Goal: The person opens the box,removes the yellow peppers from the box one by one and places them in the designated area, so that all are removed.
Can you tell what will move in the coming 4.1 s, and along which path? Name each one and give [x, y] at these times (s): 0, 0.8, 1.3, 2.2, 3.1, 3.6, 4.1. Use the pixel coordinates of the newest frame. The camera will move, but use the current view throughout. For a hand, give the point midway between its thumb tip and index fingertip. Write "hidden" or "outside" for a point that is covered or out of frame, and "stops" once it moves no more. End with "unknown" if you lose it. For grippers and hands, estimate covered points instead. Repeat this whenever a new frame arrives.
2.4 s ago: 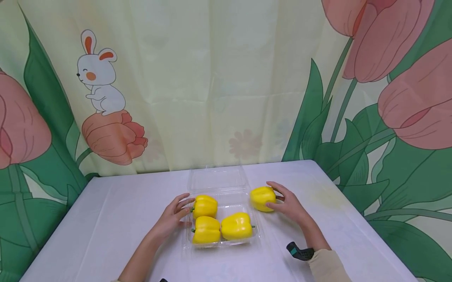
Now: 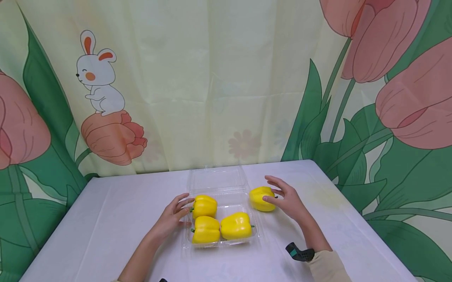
right hand: [267, 187] [263, 189] [262, 191] [258, 195] [253, 202] [251, 205] [250, 209]

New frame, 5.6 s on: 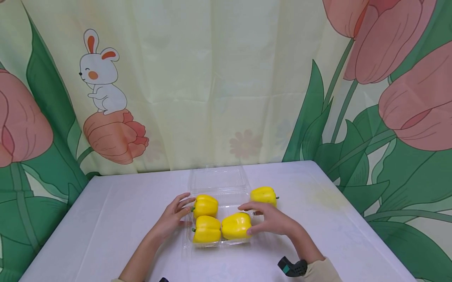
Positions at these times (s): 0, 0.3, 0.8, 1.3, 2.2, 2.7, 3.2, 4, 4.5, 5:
yellow bell pepper: [237, 226] [237, 226] [237, 226] [237, 225] [239, 217] [240, 213] [242, 212] [243, 208] stops
right hand: [244, 221] [243, 223] [243, 224] [243, 222] [246, 213] [248, 209] [250, 205] stops

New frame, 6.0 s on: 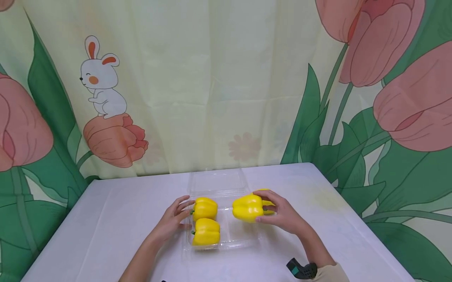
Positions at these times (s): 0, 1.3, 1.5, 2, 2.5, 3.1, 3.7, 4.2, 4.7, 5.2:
yellow bell pepper: [248, 208] [256, 209] [257, 208] [262, 209] [267, 210] [273, 211] [273, 215] [270, 219] stops
right hand: [256, 206] [265, 206] [266, 206] [271, 205] [275, 206] [280, 208] [281, 212] [278, 215] stops

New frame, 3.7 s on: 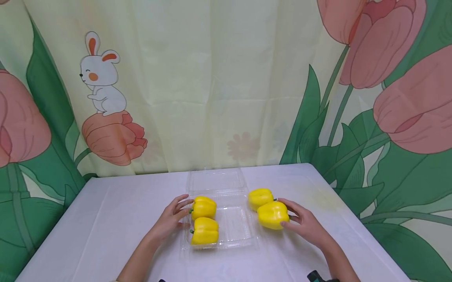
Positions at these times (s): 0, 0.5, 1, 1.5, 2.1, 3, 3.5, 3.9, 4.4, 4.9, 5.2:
right hand: [281, 212] [278, 215] [275, 216] [275, 216] [278, 210] [267, 204] [259, 204] [254, 205] [246, 206] [238, 208] [234, 210]

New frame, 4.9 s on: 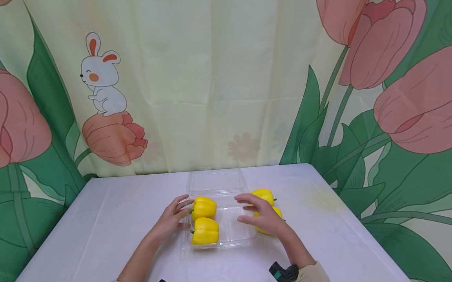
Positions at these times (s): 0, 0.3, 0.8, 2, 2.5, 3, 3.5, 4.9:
right hand: [238, 208] [235, 210] [230, 212] [221, 220] [218, 222] [214, 225] [212, 227] [208, 230]

